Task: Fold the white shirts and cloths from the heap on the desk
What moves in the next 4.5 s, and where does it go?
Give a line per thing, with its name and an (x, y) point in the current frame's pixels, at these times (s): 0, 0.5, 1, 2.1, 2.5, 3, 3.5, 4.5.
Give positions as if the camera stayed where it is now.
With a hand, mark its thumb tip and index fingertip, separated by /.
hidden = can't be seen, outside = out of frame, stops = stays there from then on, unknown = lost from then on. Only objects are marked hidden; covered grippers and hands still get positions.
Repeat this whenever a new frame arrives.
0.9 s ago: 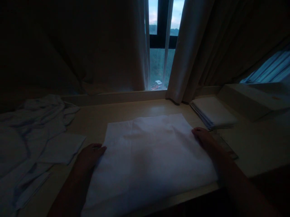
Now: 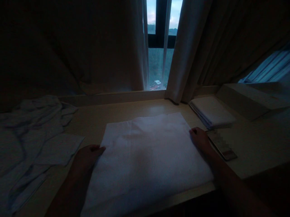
left hand: (105, 147)/(102, 149) (101, 146)/(98, 144) (140, 158)/(137, 144) (132, 130)/(124, 124) (168, 127)/(162, 119) (117, 134)/(113, 128) (146, 190)/(145, 167) (126, 186)/(116, 168)
right hand: (191, 130)/(191, 132) (192, 131)/(192, 126) (175, 140)/(177, 131) stops

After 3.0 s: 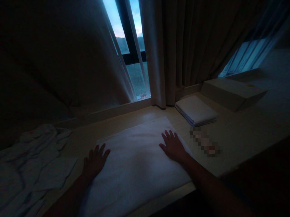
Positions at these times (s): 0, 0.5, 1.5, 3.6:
left hand: (108, 150)/(104, 144) (134, 200)/(132, 178) (115, 200)/(106, 184) outside/(96, 215)

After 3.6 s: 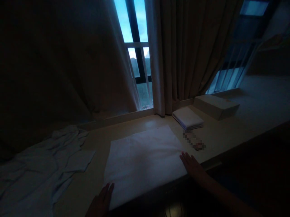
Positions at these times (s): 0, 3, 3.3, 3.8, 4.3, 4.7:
white shirt: (145, 160) (142, 156) (142, 157) (142, 157) (143, 156) (142, 154)
left hand: (103, 212)/(113, 186) (110, 153)/(106, 155) (115, 157)/(111, 161) unknown
right hand: (191, 165)/(180, 157) (168, 130)/(171, 125) (174, 139)/(177, 137) (172, 134)/(172, 136) (175, 135)/(177, 133) (164, 145)/(167, 137)

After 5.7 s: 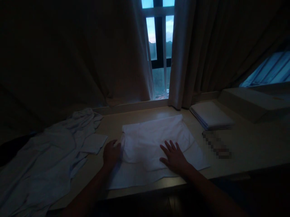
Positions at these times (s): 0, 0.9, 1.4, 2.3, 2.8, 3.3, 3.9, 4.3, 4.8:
left hand: (122, 144)/(118, 141) (125, 151)/(121, 152) unknown

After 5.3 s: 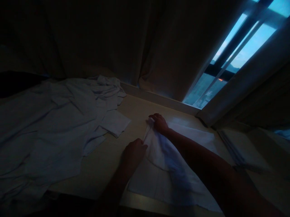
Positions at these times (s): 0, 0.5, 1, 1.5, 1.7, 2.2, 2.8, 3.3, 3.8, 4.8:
white shirt: (178, 165) (177, 168) (177, 168) (177, 167) (177, 167) (177, 161) (176, 159) (176, 159) (176, 159) (178, 156)
left hand: (146, 146)/(143, 145) (145, 148)/(143, 150) (147, 145)/(143, 149) (144, 149)/(142, 151) (144, 149)/(142, 151) (152, 144)/(151, 136) (156, 155)/(153, 142) (152, 161)/(153, 150) unknown
right hand: (154, 122)/(150, 117) (150, 120)/(151, 121) (155, 114)/(153, 112) (151, 116)/(152, 117) (151, 116)/(152, 117) (156, 139)/(156, 130) (204, 167)/(205, 156) (210, 171)/(211, 160) (222, 168)/(219, 161) (230, 171)/(227, 172)

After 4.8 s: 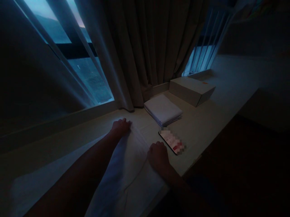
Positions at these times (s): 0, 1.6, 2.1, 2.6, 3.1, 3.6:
white shirt: (104, 181) (99, 192) (99, 192) (99, 192) (99, 192) (99, 194)
left hand: (129, 127)/(130, 125) (59, 202)/(53, 186) outside outside outside outside
right hand: (151, 150)/(151, 151) (134, 170)/(137, 152) (134, 171)/(136, 158) (119, 204)/(116, 187) (143, 184)/(142, 169) (160, 173)/(163, 161)

